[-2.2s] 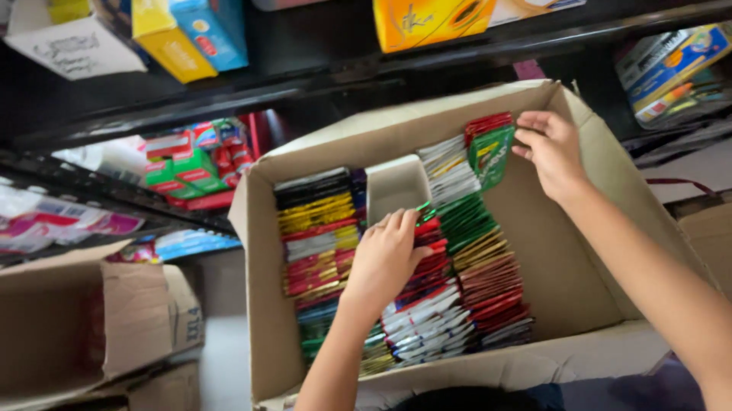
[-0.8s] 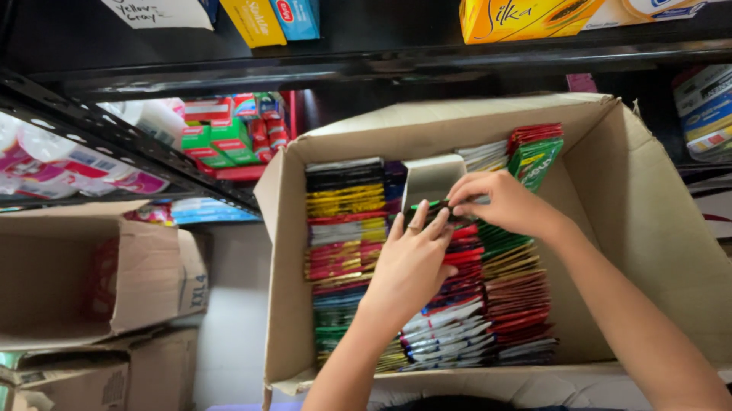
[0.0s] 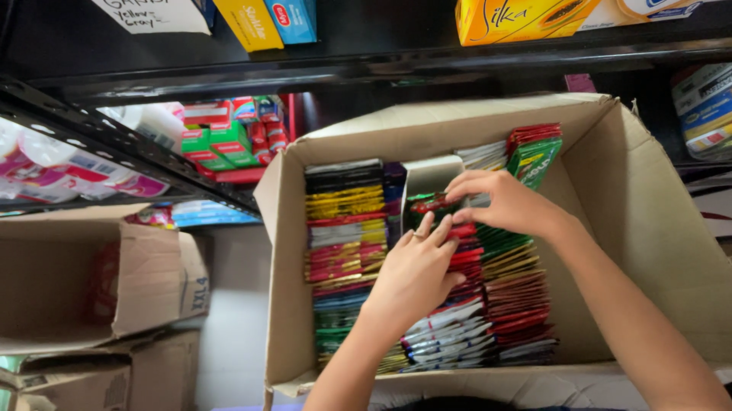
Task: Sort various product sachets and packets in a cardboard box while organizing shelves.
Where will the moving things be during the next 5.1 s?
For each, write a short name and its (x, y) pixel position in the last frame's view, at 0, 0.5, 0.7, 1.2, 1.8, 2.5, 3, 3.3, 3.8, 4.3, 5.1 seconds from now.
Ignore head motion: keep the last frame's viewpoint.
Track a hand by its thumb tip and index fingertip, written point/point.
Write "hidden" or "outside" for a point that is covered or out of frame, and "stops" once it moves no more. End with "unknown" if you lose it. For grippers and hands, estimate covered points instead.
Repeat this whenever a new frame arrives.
green and red Colgate sachets: (430, 208) (429, 207) (426, 212) (435, 210) (563, 190) (539, 178) (521, 175) (529, 176) (528, 182) (535, 175) (535, 175)
red and blue Colgate sachets: (462, 232) (462, 232) (462, 232) (462, 232) (462, 232) (462, 232) (462, 232) (462, 232) (462, 232) (462, 232) (430, 234)
left hand: (459, 282)/(452, 244) (465, 290)/(449, 255) (465, 288)/(448, 256) (468, 284)/(449, 256) (469, 278)/(449, 250) (464, 271)/(448, 243) (465, 271)/(447, 243) (466, 271)/(448, 242) (463, 270)/(447, 245) (459, 280)/(449, 240) (465, 300)/(441, 246)
right hand: (458, 219)/(451, 200) (450, 201)/(446, 178) (441, 212)/(435, 191) (441, 200)/(439, 192) (582, 174)/(569, 164) (542, 177)/(551, 149) (509, 200)/(521, 183) (512, 184)/(531, 157) (532, 164)/(552, 142) (474, 216)/(468, 195) (455, 242)/(452, 232)

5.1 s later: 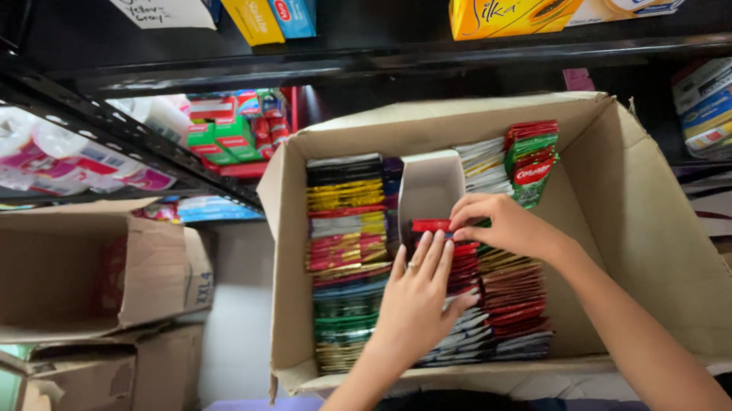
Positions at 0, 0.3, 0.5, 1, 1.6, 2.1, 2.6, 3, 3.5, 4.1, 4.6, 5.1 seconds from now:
red and blue Colgate sachets: (435, 228) (433, 230) (433, 230) (437, 219) (445, 218) (565, 191) (534, 190) (530, 185) (529, 181) (539, 188) stops
right hand: (459, 236)/(456, 226) (458, 238)/(453, 228) (458, 238)/(452, 228) (452, 225)/(441, 196) (462, 213)/(460, 200) (582, 186)/(588, 174) (536, 183)/(554, 162) (518, 215)/(533, 188) (517, 202)/(532, 181) (553, 159)/(565, 135) (459, 243)/(449, 231) (457, 237)/(450, 228)

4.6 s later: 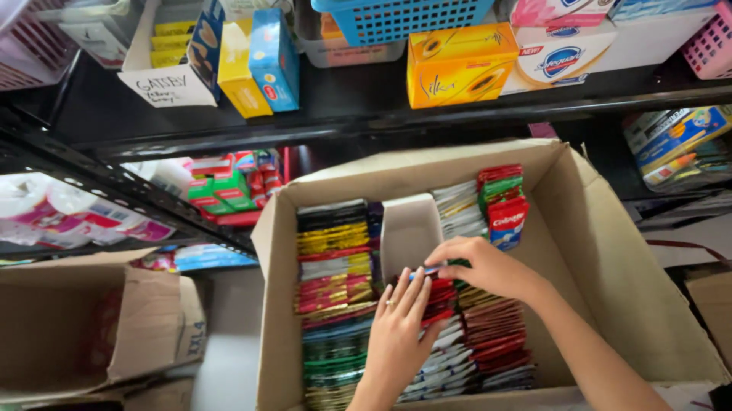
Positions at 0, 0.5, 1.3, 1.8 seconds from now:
dark red sachets: (427, 273) (423, 273) (422, 268) (417, 257)
right hand: (438, 276)/(429, 265) (437, 270)/(431, 263) (435, 261)/(430, 255) (439, 264)/(427, 252)

